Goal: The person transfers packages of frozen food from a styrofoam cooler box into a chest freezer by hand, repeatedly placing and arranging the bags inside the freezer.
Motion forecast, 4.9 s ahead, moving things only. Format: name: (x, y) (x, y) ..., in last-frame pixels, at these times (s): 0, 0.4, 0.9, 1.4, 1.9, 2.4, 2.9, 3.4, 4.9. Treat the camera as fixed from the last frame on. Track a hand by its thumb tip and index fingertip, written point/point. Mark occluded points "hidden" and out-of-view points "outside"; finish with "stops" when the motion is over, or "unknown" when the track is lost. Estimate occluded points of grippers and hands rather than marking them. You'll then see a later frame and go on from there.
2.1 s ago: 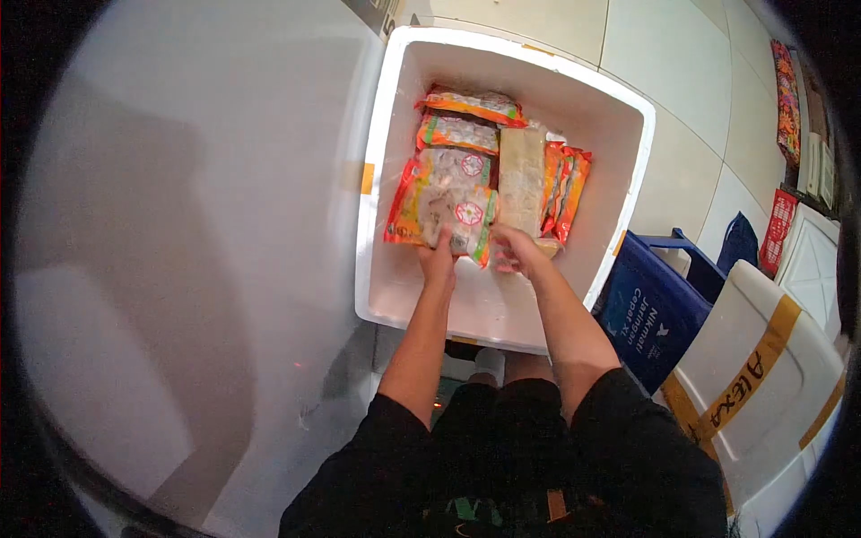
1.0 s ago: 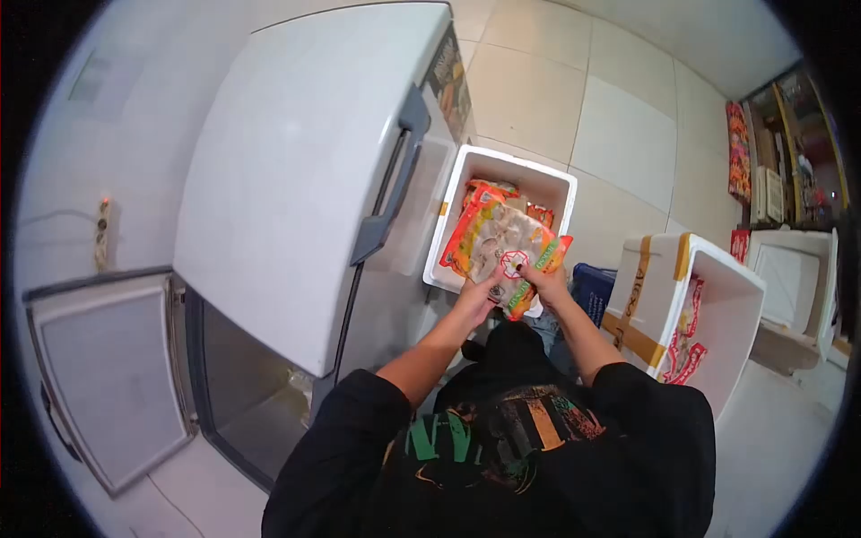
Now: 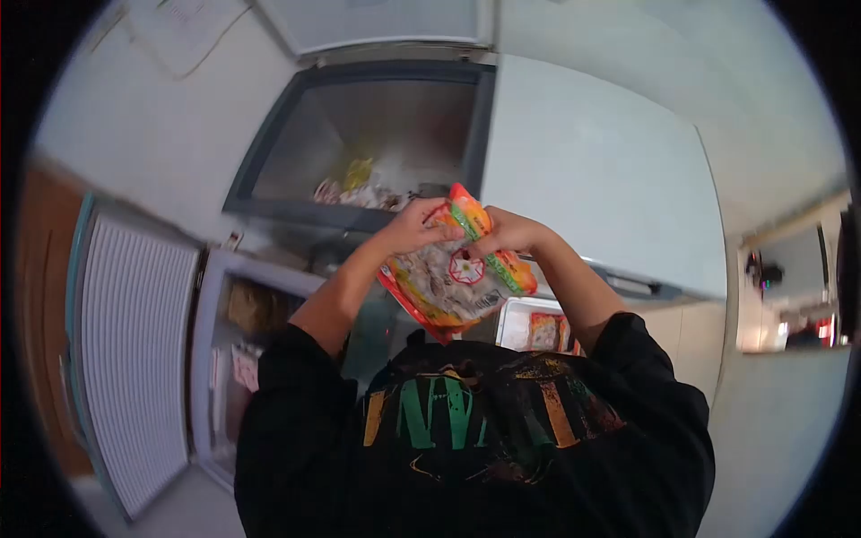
orange-edged bag of frozen meatballs: (455, 269) (298, 340) (245, 404) (259, 406) (271, 412) (238, 413) (263, 428) (266, 441) (264, 442)
left hand: (460, 238)/(465, 221) (270, 325)/(267, 315) (227, 398)/(225, 398) (253, 395)/(247, 404) (261, 404)/(254, 411) (269, 432)/(269, 432) (295, 427)/(297, 419) (292, 433)/(291, 432) (311, 412)/(311, 414)
right hand: (471, 259)/(463, 249) (321, 287)/(315, 273) (246, 378)/(241, 367) (253, 383)/(245, 370) (267, 386)/(259, 373) (227, 376)/(226, 373) (256, 401)/(258, 393) (271, 411)/(272, 411) (309, 397)/(309, 398)

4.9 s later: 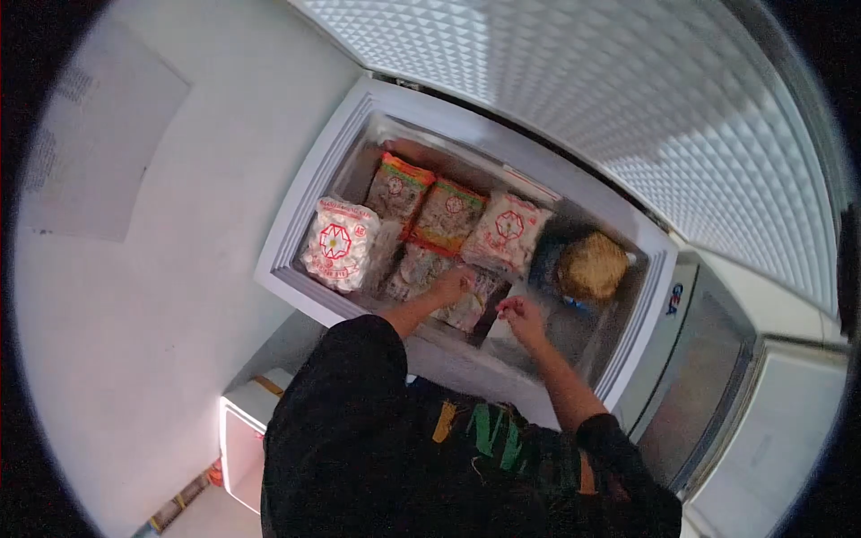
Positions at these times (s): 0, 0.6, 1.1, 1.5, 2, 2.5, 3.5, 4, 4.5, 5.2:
orange-edged bag of frozen meatballs: hidden hidden hidden (467, 470) (467, 470) (467, 470) (471, 468) (468, 475) (463, 469) (520, 528)
left hand: (472, 284)/(467, 281) (475, 317)/(481, 311) (619, 333)/(617, 332) (571, 481)/(571, 480) (511, 492)/(511, 491) (490, 481)/(491, 482) (479, 496)/(478, 495) (472, 491)/(473, 494) (481, 497)/(487, 502) outside
right hand: (505, 310)/(503, 307) (540, 336)/(537, 331) (601, 369)/(602, 362) (569, 473)/(570, 469) (500, 489)/(502, 489) (474, 482)/(473, 483) (478, 487)/(479, 480) (467, 495)/(473, 487) (464, 485)/(460, 483) outside

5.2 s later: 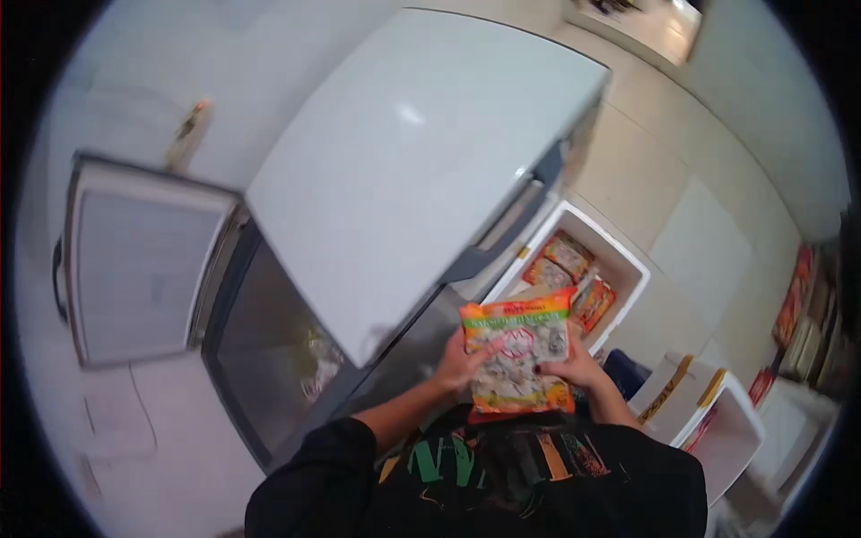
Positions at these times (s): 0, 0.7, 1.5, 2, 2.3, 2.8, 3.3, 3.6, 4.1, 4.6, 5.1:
orange-edged bag of frozen meatballs: (518, 355) (409, 474) outside outside outside (465, 537) (466, 535) outside stops
left hand: (497, 345)/(494, 325) (381, 501)/(373, 496) outside outside outside (480, 531)/(482, 527) (481, 520)/(482, 522) (480, 536)/(478, 535) outside outside outside
right hand: (538, 368)/(537, 342) (401, 481)/(393, 476) outside outside (436, 529)/(438, 529) (432, 523)/(436, 524) (440, 518)/(442, 520) (439, 524)/(441, 523) outside (413, 525)/(420, 525) (432, 468)/(440, 469)

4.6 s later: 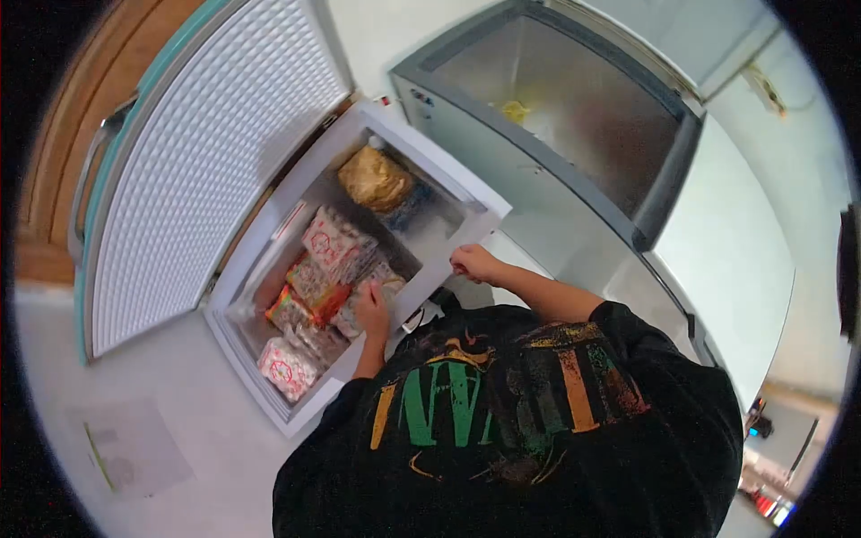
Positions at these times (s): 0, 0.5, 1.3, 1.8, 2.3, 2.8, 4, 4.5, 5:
orange-edged bag of frozen meatballs: hidden hidden (627, 345) (627, 345) (628, 345) (627, 344) (674, 371) (683, 320) (602, 270)
left hand: (379, 286)/(378, 288) (376, 279)/(367, 283) (625, 303)/(625, 303) (609, 328)/(608, 328) (628, 344)/(624, 344) (633, 342)/(630, 342) (680, 365)/(683, 359) (691, 310)/(694, 300) (589, 270)/(578, 247)
right hand: (454, 258)/(456, 267) (556, 275)/(560, 285) (605, 325)/(597, 325) (604, 356)/(604, 357) (598, 357)/(602, 358) (603, 357)/(607, 360) (663, 386)/(665, 386) (679, 346)/(682, 342) (610, 305)/(612, 291)

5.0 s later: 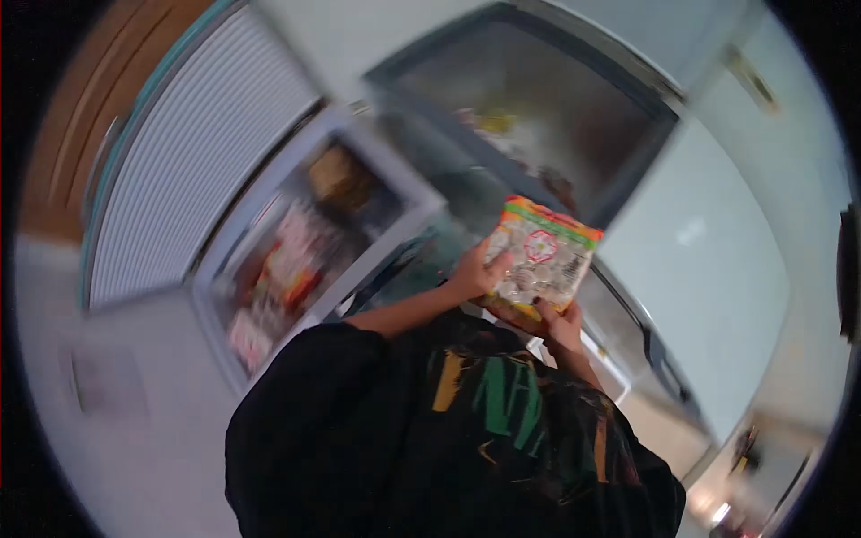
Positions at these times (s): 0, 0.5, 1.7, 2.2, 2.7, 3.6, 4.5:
orange-edged bag of frozen meatballs: (537, 264) (368, 255) (315, 278) (318, 277) (311, 277) (308, 275) (297, 280)
left hand: (510, 257)/(504, 235) (328, 280)/(334, 278) (317, 288)/(318, 304) (321, 278)/(331, 300) (316, 285)/(332, 300) (314, 284)/(324, 292) (311, 291)/(313, 296)
right hand: (539, 299)/(545, 286) (388, 265)/(388, 256) (367, 263)/(367, 263) (373, 270)/(372, 271) (350, 268)/(348, 269) (345, 271)/(343, 274) (355, 270)/(351, 270)

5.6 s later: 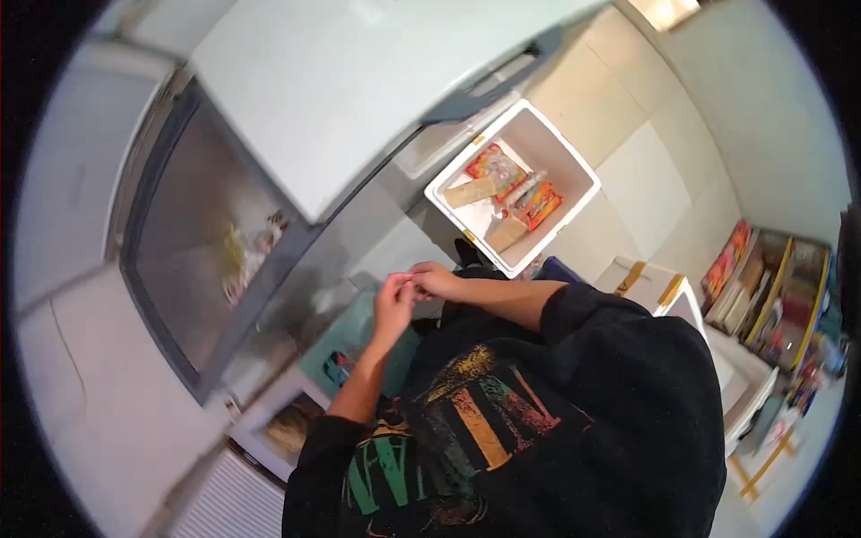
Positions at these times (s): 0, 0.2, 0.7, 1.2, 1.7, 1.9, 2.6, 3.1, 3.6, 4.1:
orange-edged bag of frozen meatballs: (531, 200) (531, 200) (531, 200) (531, 200) (523, 191) (526, 183) (512, 200) (511, 223) (535, 200) (524, 196)
left hand: (410, 285)/(411, 278) (462, 231)/(463, 228) (477, 190)/(477, 188) (529, 198)/(524, 196) (529, 201)/(521, 202) (531, 187)/(523, 190) (525, 172)/(513, 176) (525, 184)/(519, 178) (569, 182)/(566, 165) (550, 191)/(541, 178)
right hand: (411, 282)/(406, 285) (465, 239)/(460, 240) (517, 208)/(523, 206) (528, 206)/(539, 206) (522, 210)/(530, 206) (525, 204)/(536, 205) (555, 196)/(542, 188) (570, 213)/(573, 188) (597, 222)/(606, 172) (583, 218)/(579, 166)

